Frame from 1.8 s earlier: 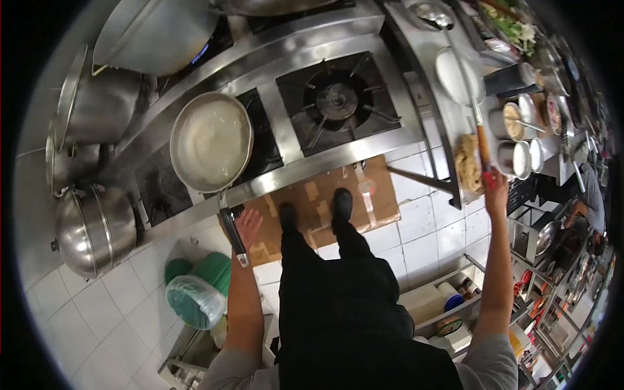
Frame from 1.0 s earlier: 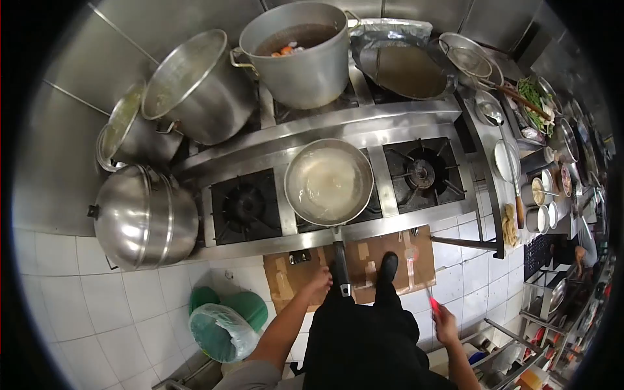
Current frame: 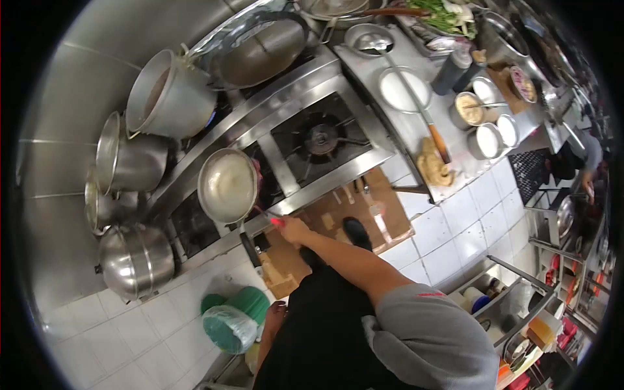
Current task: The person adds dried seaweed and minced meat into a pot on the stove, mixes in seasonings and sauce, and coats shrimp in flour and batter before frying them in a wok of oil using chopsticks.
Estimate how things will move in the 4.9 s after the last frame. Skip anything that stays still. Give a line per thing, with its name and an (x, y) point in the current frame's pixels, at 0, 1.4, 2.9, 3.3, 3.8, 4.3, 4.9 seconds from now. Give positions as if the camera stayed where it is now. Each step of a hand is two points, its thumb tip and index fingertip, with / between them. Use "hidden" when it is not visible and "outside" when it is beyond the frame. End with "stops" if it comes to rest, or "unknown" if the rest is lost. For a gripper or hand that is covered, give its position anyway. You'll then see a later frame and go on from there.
red-handled gas lighter: (273, 220) hidden hidden hidden (426, 178) stops
translucent plastic seaweed container: hidden hidden hidden outside (205, 353) (222, 343) (182, 336)
yellow container lid: hidden hidden hidden hidden (176, 366) (181, 359) (149, 321)
left hand: (284, 307)/(285, 303) outside unknown
right hand: (278, 224)/(283, 220) (230, 263)/(223, 250) (206, 344)/(203, 339) outside (226, 364)/(191, 330) (247, 362)/(207, 319) (200, 346)/(180, 331)

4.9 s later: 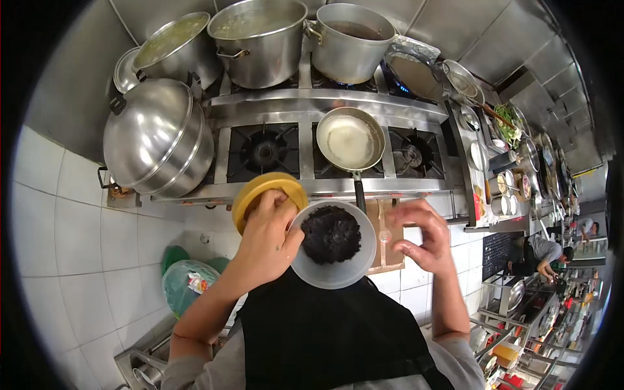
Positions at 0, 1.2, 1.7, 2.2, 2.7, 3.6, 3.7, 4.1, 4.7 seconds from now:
translucent plastic seaweed container: (331, 245) (309, 256) (299, 284) (211, 370) hidden hidden hidden hidden hidden
yellow container lid: (267, 200) (254, 248) (227, 334) outside hidden hidden hidden hidden hidden
left hand: (294, 229)/(293, 218) (267, 261)/(263, 253) (258, 306)/(244, 296) (241, 375)/(177, 369) unknown
right hand: (392, 252)/(397, 218) (337, 198)/(321, 203) (327, 218)/(290, 232) (201, 319)/(190, 332) unknown

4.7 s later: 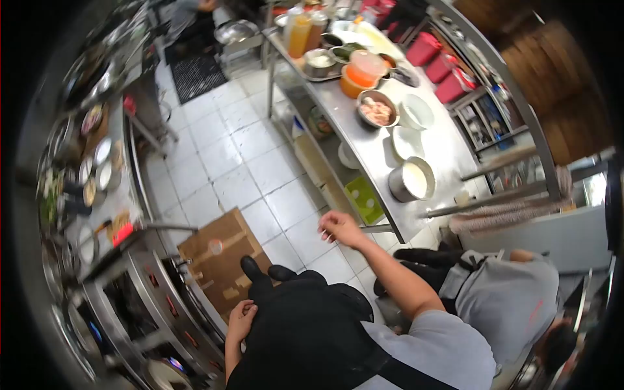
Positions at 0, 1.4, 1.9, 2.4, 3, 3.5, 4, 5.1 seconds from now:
steel bowl of minced meat: (376, 109) (196, 302) (210, 359) (207, 374) (219, 375) (205, 384) (204, 383) (214, 388)
white fish balls: hidden (187, 342) (192, 385) outside outside outside outside hidden
left hand: (254, 307)/(251, 303) (200, 339)/(205, 340) outside outside outside outside outside outside
right hand: (322, 223)/(322, 225) (199, 327)/(182, 323) (223, 389)/outside outside outside outside outside outside

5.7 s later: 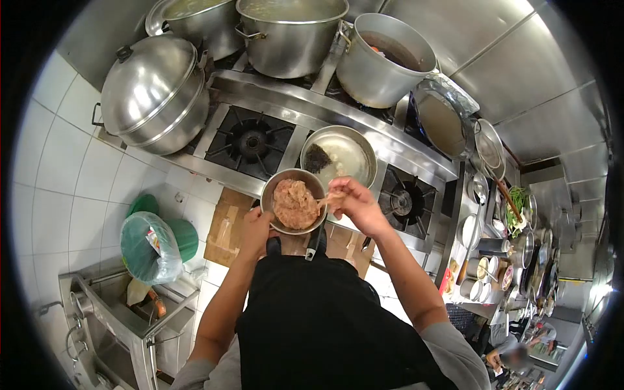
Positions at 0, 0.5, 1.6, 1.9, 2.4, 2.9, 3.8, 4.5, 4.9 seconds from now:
steel bowl of minced meat: (294, 202) (290, 206) (306, 210) (306, 208) (300, 209) (298, 209) (301, 210) stops
left hand: (270, 215)/(275, 214) (265, 219)/(268, 216) (281, 220)/(286, 219) (281, 219)/(286, 217) (275, 222)/(278, 220) (274, 222)/(278, 220) (277, 221)/(281, 219) (280, 222)/(283, 222) (282, 217)/(286, 220)
right hand: (336, 205)/(329, 194) (350, 173)/(346, 176) (319, 208)/(318, 197) (344, 185)/(334, 181) (359, 178)/(351, 179) (352, 177)/(355, 168) (349, 174)/(344, 178) (326, 204)/(323, 192) (314, 214)/(319, 203)

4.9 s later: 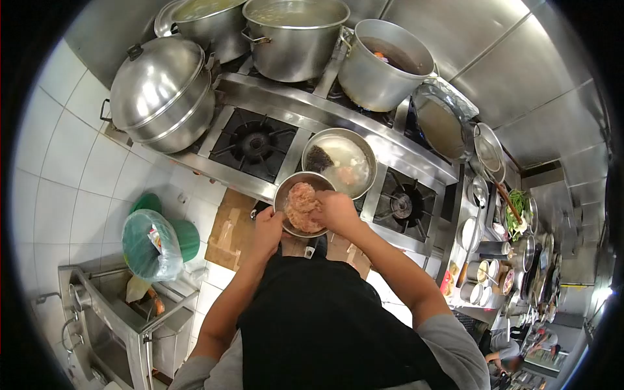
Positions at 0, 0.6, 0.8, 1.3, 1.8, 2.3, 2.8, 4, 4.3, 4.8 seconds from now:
steel bowl of minced meat: (304, 205) (304, 203) (300, 202) (293, 203) (288, 203) (299, 201) (303, 201) (292, 209) stops
left hand: (282, 213)/(286, 217) (282, 213)/(285, 212) (278, 213)/(280, 213) (270, 217)/(274, 213) (265, 216)/(268, 215) (276, 212)/(280, 209) (278, 212)/(280, 212) (266, 220)/(271, 217) (264, 221)/(269, 219) (268, 218)/(273, 217)
right hand: (314, 212)/(319, 200) (317, 220)/(323, 208) (317, 219)/(321, 213) (356, 173)/(352, 172) (346, 174)/(350, 172) (307, 207)/(306, 194) (335, 177)/(323, 170) (362, 171)/(354, 167) (344, 166)/(343, 172) (334, 168)/(335, 162)

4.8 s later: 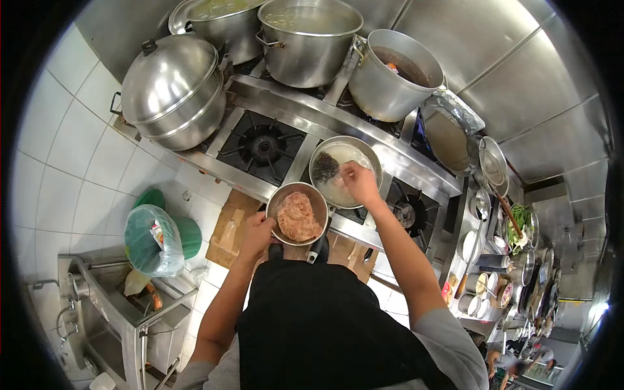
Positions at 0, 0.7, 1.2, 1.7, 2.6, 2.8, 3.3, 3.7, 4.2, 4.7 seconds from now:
steel bowl of minced meat: (297, 214) (308, 212) (306, 209) (299, 212) (293, 210) (293, 211) (303, 212) (229, 232) (70, 326) hidden
left hand: (273, 221)/(278, 220) (285, 219)/(288, 223) (283, 219)/(287, 220) (275, 220)/(279, 220) (270, 222)/(276, 219) (271, 221)/(277, 218) (280, 220)/(283, 222) (206, 247)/(209, 247) (71, 354)/(75, 347) unknown
right hand: (341, 176)/(342, 169) (306, 214)/(308, 200) (308, 223)/(306, 210) (360, 180)/(350, 184) (353, 191)/(357, 185) (350, 189)/(356, 181) (309, 218)/(312, 206) (277, 243)/(275, 227) (242, 271)/(233, 262) (196, 292)/(192, 289)

